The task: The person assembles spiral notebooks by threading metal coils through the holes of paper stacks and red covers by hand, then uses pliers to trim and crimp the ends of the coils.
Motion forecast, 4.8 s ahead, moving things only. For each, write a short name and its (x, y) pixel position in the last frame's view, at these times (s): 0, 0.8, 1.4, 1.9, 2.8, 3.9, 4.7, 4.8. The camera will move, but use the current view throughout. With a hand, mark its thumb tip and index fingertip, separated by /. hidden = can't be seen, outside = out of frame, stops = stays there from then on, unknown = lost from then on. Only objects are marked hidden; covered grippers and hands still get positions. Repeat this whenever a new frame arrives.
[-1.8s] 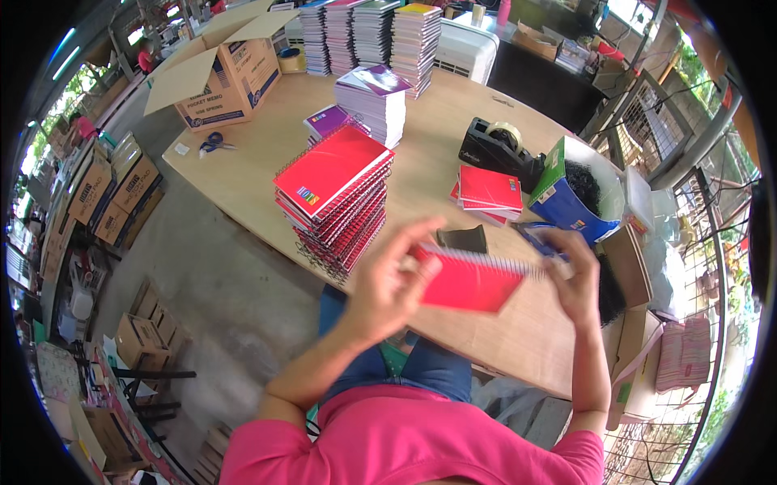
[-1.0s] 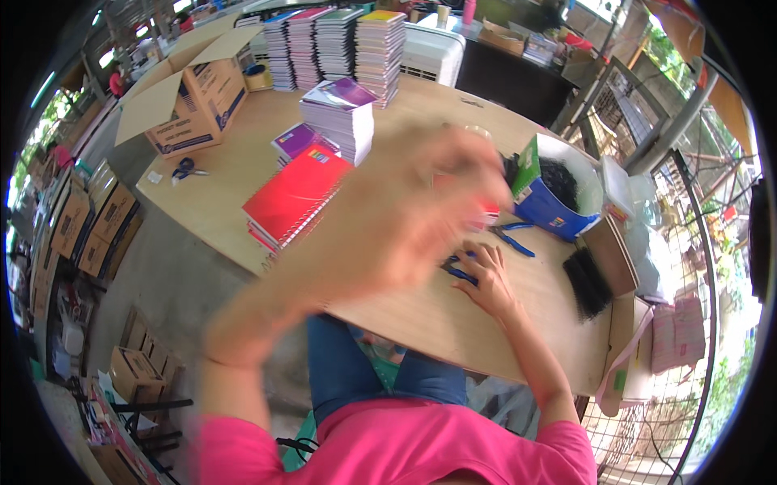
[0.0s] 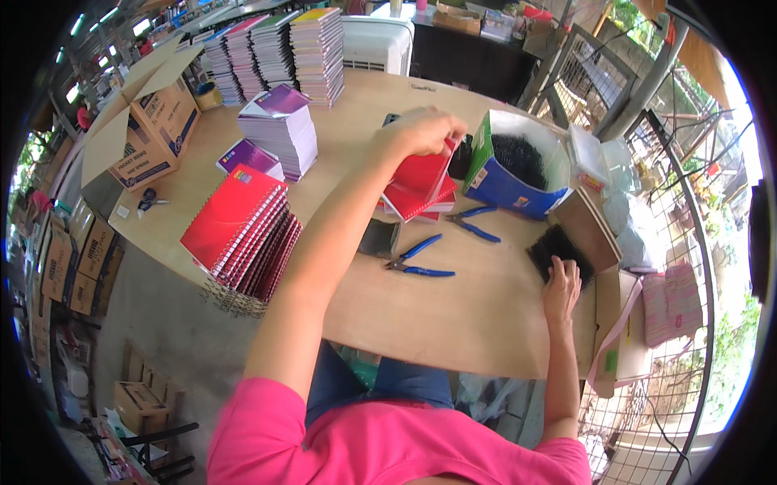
red notebook: (425, 173) (386, 309) (388, 312) (380, 314) (391, 316) (415, 322) (398, 323) (396, 324)
curved dark gray rubber pad: (379, 239) (379, 239) (379, 239) (379, 239) (449, 310) (436, 294) hidden hidden
black spiral coil: hidden (440, 300) (442, 307) (449, 317) (454, 335) (438, 322) (416, 311) (414, 313)
left hand: (445, 152)/(452, 143) (374, 297)/(367, 289) (375, 301)/(369, 295) (394, 314)/(372, 300) (405, 320)/(376, 291) (394, 300)/(384, 279) (378, 303)/(358, 248) (377, 301)/(357, 248)
right hand: (553, 272)/(555, 259) (442, 301)/(434, 291) (437, 316)/(432, 299) (408, 265)/(426, 246) (486, 309)/(446, 313) (437, 297)/(431, 290) (420, 282)/(412, 247) (423, 284)/(410, 251)

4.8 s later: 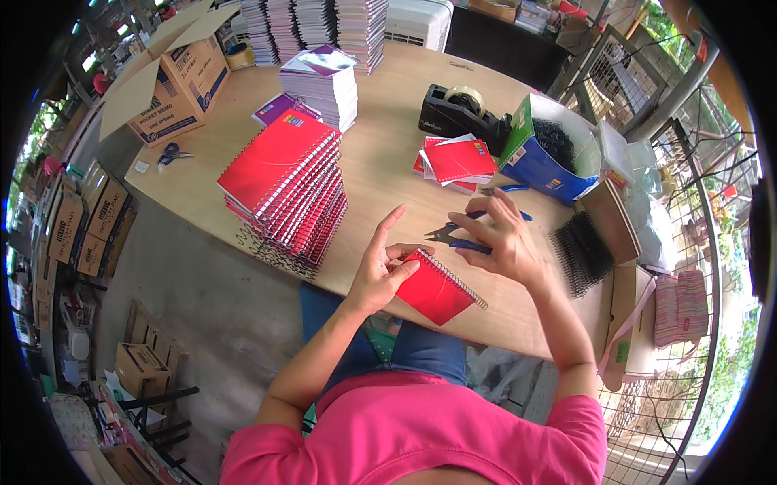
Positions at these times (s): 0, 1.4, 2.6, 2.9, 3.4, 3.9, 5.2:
red notebook: (432, 289) (274, 161) stops
red notebook: (460, 159) (460, 159) (463, 222) (422, 280) (434, 281) (431, 284) (443, 287)
blue-handled pliers: (456, 235) (468, 293) (436, 242) stops
curved dark gray rubber pad: hidden (504, 238) (504, 238) (504, 238) (504, 238) (504, 238) (504, 280)
black spiral coil: hidden hidden hidden (510, 293) (480, 275) (479, 287) (509, 321)
left hand: (415, 263)/(400, 208) (285, 186)/(290, 161) (436, 204)/(443, 166) (398, 276)/(404, 256) (418, 273)/(418, 264) (418, 276)/(417, 269) (453, 293)/(427, 267)
right hand: (463, 249)/(455, 215) (471, 301)/(472, 279) (568, 269)/(568, 259) (492, 286)/(497, 262) (489, 283)/(482, 267) (483, 292)/(478, 282) (515, 293)/(491, 288)

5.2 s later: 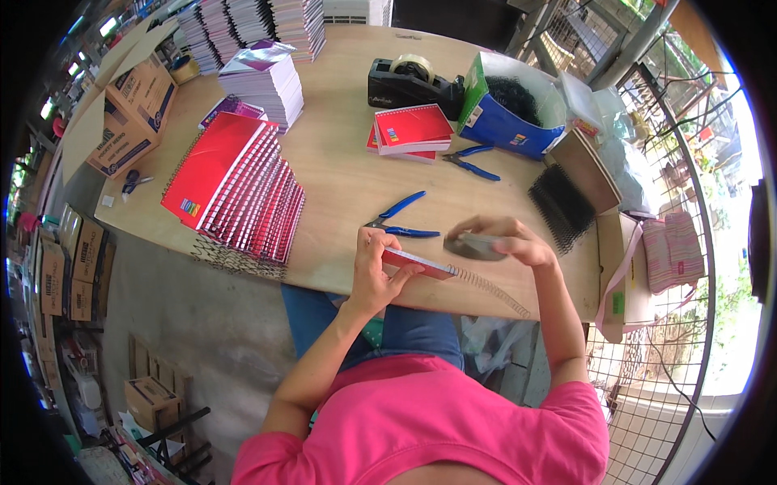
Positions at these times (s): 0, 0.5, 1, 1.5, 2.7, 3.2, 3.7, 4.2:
red notebook: (416, 263) (421, 265) (426, 264) (434, 272) (391, 273) (391, 271) (402, 279) (193, 175)
blue-handled pliers: (396, 219) (396, 219) (396, 219) (396, 219) (397, 221) (400, 248) (414, 232) (419, 236)
curved dark gray rubber pad: (476, 246) (467, 251) (464, 256) (444, 244) hidden (497, 213) stops
black spiral coil: (490, 289) (475, 277) (472, 279) (452, 271) (411, 257) (387, 236) (421, 260) hidden
left hand: (426, 268)/(395, 245) (434, 270)/(405, 245) (436, 263)/(411, 239) (413, 253)/(406, 240) (372, 248)/(350, 206) (373, 243)/(350, 204) (384, 249)/(365, 212) (250, 108)/(259, 106)
right hand: (490, 258)/(466, 257) (492, 255)/(462, 253) (473, 251)/(453, 244) (459, 247)/(443, 244) (418, 225)/(386, 200) (418, 258)/(401, 225) (434, 246)/(420, 219) (427, 246)/(422, 222)

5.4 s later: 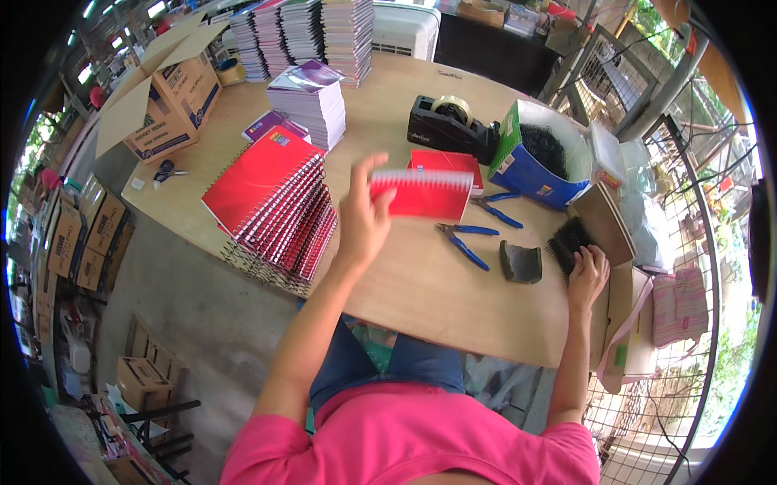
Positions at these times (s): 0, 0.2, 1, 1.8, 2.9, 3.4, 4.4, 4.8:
red notebook: (420, 195) (410, 271) (418, 274) (417, 276) (422, 287) (428, 285) (419, 284) (410, 293)
blue-handled pliers: (463, 239) (463, 239) (463, 239) (463, 239) (463, 239) (463, 239) (454, 234) (417, 255)
curved dark gray rubber pad: (521, 262) (521, 262) (521, 262) (521, 262) (454, 278) (458, 267) (522, 264) (522, 264)
black spiral coil: hidden hidden (471, 273) (461, 281) (470, 314) (455, 288) (440, 272) (432, 280)
left hand: (392, 192)/(387, 171) (386, 262)/(387, 245) (403, 267)/(399, 257) (404, 267)/(398, 260) (430, 290)/(406, 264) (398, 266)/(395, 257) (397, 264)/(382, 218) (392, 265)/(367, 219)
right hand: (576, 255)/(580, 248) (545, 260)/(541, 245) (472, 276)/(470, 264) (453, 284)/(456, 275) (466, 278)/(452, 274) (457, 274)/(441, 272) (463, 245)/(460, 218) (442, 261)/(426, 230)

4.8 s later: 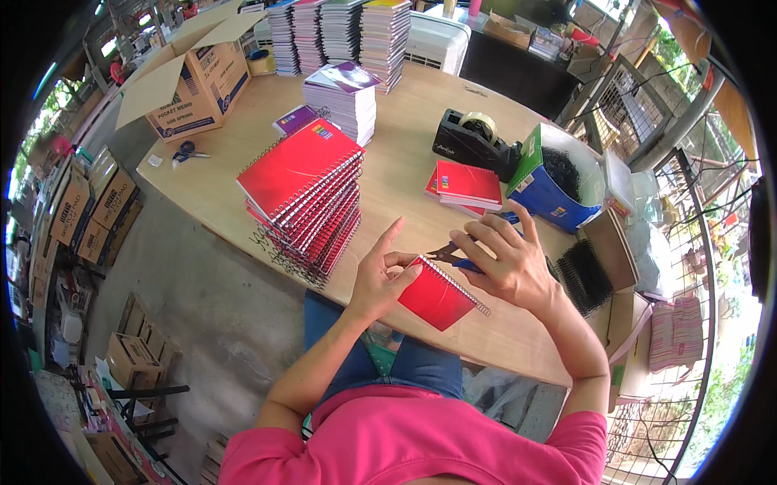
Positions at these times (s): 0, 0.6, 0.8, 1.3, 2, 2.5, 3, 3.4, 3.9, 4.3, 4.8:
red notebook: (435, 295) (404, 238) (276, 136) (299, 160) stops
red notebook: (469, 182) (469, 182) (469, 182) (469, 182) (469, 182) (462, 185) (437, 280) (437, 279) (435, 279) (434, 282) (434, 291)
blue-handled pliers: (455, 256) (541, 238) (538, 253) (373, 193) (472, 254) stops
curved dark gray rubber pad: (552, 270) (552, 270) (552, 270) (552, 270) (552, 270) (552, 270) (552, 270) (552, 270) (552, 270) (552, 270) (481, 287)
black spiral coil: (455, 285) (404, 198) (257, 102) hidden hidden hidden hidden hidden hidden hidden hidden
black spiral coil: hidden hidden hidden hidden hidden hidden (496, 285) (488, 279) (480, 285) (485, 300) (489, 326)
left hand: (420, 267)/(400, 220) (341, 222)/(338, 175) (233, 144)/(237, 111) (279, 144)/(293, 116) (450, 194)/(434, 174) (428, 185)/(422, 158) (418, 272)/(413, 264) (419, 270)/(413, 262) (419, 269)/(413, 262) (420, 276)/(409, 264) (438, 296)/(415, 265)
right hand: (470, 267)/(461, 235) (537, 246)/(536, 220) (536, 258)/(536, 238) (399, 189)/(381, 179) (469, 266)/(477, 253) (589, 281)/(594, 277) (486, 282)/(481, 269) (480, 283)/(477, 269) (468, 293)/(470, 281) (496, 284)/(505, 261) (488, 294)/(465, 286)

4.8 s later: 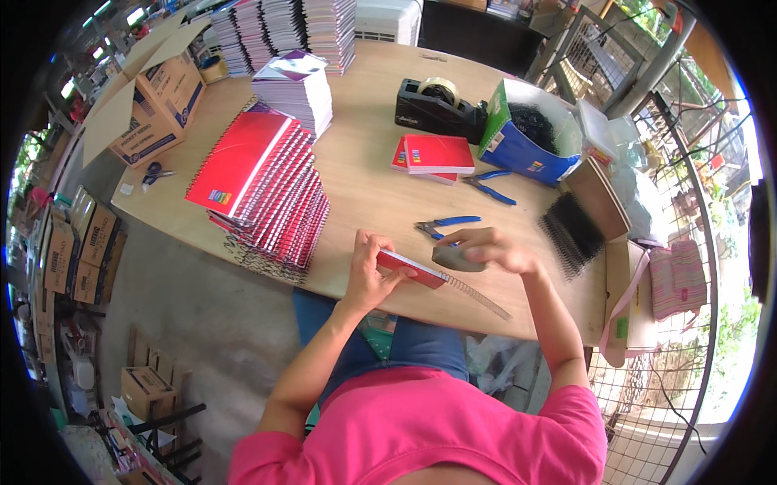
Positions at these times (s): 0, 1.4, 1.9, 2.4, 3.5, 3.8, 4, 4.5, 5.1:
red notebook: (410, 269) (422, 277) (426, 278) (419, 268) (290, 302) (252, 163) (253, 170) (243, 154) (243, 154)
red notebook: (438, 153) (438, 153) (438, 153) (438, 153) (438, 153) (438, 153) (438, 153) (438, 152) (418, 260)
blue-handled pliers: (443, 227) (443, 227) (443, 227) (439, 228) (522, 199) (468, 243) (447, 240) (451, 221) (451, 221)
curved dark gray rubber pad: (459, 257) (421, 247) (438, 257) (510, 229) stops
black spiral coil: (477, 296) (440, 278) (441, 286) (430, 254) (280, 296) hidden hidden hidden hidden
left hand: (420, 273)/(391, 245) (397, 255)/(393, 246) (410, 259)/(404, 248) (394, 253)/(380, 210) (262, 234)/(274, 221) (297, 106)/(304, 103) (291, 98)/(306, 89) (423, 148)/(404, 146) (385, 253)/(400, 233)
right hand: (470, 263)/(446, 258) (430, 237)/(423, 243) (451, 253)/(441, 254) (449, 245)/(448, 213) (518, 220)/(517, 181) (470, 257)/(472, 232) (449, 253)/(454, 227) (553, 240)/(563, 234) (482, 248)/(479, 236)

